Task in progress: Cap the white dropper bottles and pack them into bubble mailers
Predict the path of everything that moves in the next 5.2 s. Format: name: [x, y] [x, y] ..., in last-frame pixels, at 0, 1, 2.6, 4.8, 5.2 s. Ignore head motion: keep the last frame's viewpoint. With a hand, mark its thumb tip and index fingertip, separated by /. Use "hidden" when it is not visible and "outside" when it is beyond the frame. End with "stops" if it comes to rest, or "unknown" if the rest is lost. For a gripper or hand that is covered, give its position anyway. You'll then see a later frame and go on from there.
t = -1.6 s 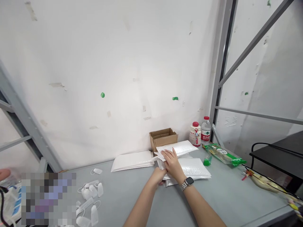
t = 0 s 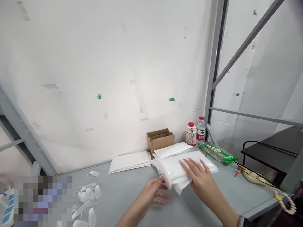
stack of white bubble mailers: [185, 168] [177, 158] [177, 162] stops
left hand: [163, 174]/[167, 182] [128, 176]/[129, 176] [122, 176]/[123, 174] unknown
right hand: [194, 175]/[179, 161] [174, 154]/[166, 146] [134, 162]/[135, 157] unknown

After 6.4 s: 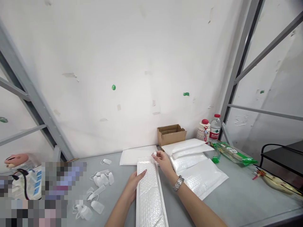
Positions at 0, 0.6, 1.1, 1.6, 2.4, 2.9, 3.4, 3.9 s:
white bubble mailer: [150, 195] [146, 197] [145, 197] [145, 197] [145, 210] [144, 207] [146, 206] [148, 205]
small white dropper bottle: [154, 156] [146, 162] [147, 162] [149, 165] hidden hidden hidden hidden
small white dropper bottle: hidden hidden hidden hidden hidden [86, 210] [88, 203] [140, 169]
left hand: [148, 170]/[149, 170] [149, 173]/[148, 171] [147, 171]/[147, 170] [147, 170]/[145, 168] [98, 210]/[89, 204] [89, 208]/[84, 209] [92, 200]/[86, 201] [142, 166]/[140, 160]
right hand: [152, 155]/[155, 155] [152, 158]/[152, 151] [150, 157]/[150, 160] [146, 166]/[150, 169] [145, 170]/[154, 172] [145, 171]/[153, 174] [145, 171]/[149, 174] [143, 177]/[148, 176]

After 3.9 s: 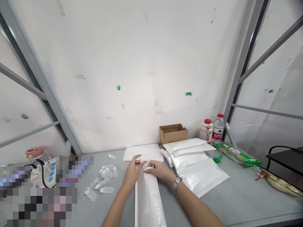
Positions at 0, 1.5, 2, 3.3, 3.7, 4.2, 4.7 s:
white bubble mailer: [149, 197] [154, 194] [156, 194] [155, 198] [156, 198] [155, 196] [155, 195]
small white dropper bottle: [107, 190] [107, 190] [107, 190] hidden [114, 184] [123, 177] [141, 161]
left hand: [144, 161]/[142, 156] [145, 163]/[146, 161] [143, 161]/[145, 163] [115, 186]/[112, 183] [120, 182]/[115, 180] [122, 177]/[123, 177] [139, 155]/[139, 161]
right hand: [145, 171]/[149, 171] [148, 161]/[151, 163] [148, 162]/[150, 164] stops

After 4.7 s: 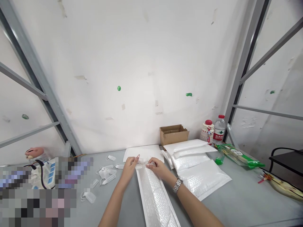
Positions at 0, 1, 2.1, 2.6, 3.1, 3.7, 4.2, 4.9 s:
white bubble mailer: [155, 197] [156, 195] [155, 186] [156, 192] [155, 194] [153, 194] [155, 194] [150, 192]
left hand: [139, 156]/[139, 162] [146, 161]/[145, 159] [159, 174]/[156, 163] [151, 163]/[153, 163] [151, 164]/[152, 164] [150, 165]/[150, 165] [150, 164]/[152, 169] [152, 167]/[151, 171]
right hand: [147, 165]/[149, 166] [150, 159]/[152, 161] unknown

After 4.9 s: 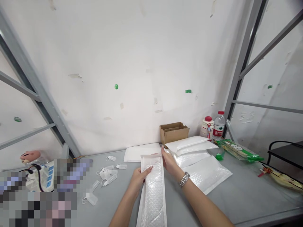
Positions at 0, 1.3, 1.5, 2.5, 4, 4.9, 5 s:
white bubble mailer: [152, 190] [186, 142] [191, 135] [187, 140] stops
white bubble mailer: [143, 151] [143, 151] [143, 151] [141, 153] hidden [140, 193] [141, 193]
small white dropper bottle: hidden hidden hidden hidden [113, 181] [156, 159] [157, 159]
left hand: [153, 166]/[153, 170] [142, 159]/[144, 161] [144, 161]/[145, 162] [141, 162]/[141, 162] unknown

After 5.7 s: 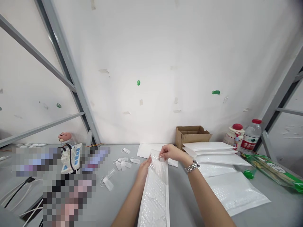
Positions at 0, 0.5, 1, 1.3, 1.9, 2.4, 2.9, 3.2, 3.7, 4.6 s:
white bubble mailer: [155, 192] [155, 192] [151, 192] [157, 187] [159, 190] [161, 191] [161, 194] [159, 197] [163, 199] [166, 195]
small white dropper bottle: [161, 159] [154, 161] hidden hidden hidden hidden hidden hidden hidden hidden
small white dropper bottle: hidden hidden hidden hidden hidden [124, 158] [126, 154] [154, 162] [159, 166] hidden
left hand: [152, 156]/[154, 156] [151, 155]/[152, 156] [149, 154]/[150, 156] [162, 164]/[167, 165] [169, 176]/[168, 167] [131, 155]/[127, 151] [131, 154]/[126, 150] [156, 160]/[151, 156] [157, 162]/[159, 163] [138, 157]/[135, 159]
right hand: [160, 156]/[161, 157] [155, 156]/[163, 160] [155, 164]/[163, 161] [162, 160]/[168, 159] [171, 154]/[172, 157] [171, 156]/[176, 164] [167, 160]/[174, 168] [161, 165]/[168, 173] [161, 165]/[165, 173] [168, 159]/[172, 168]

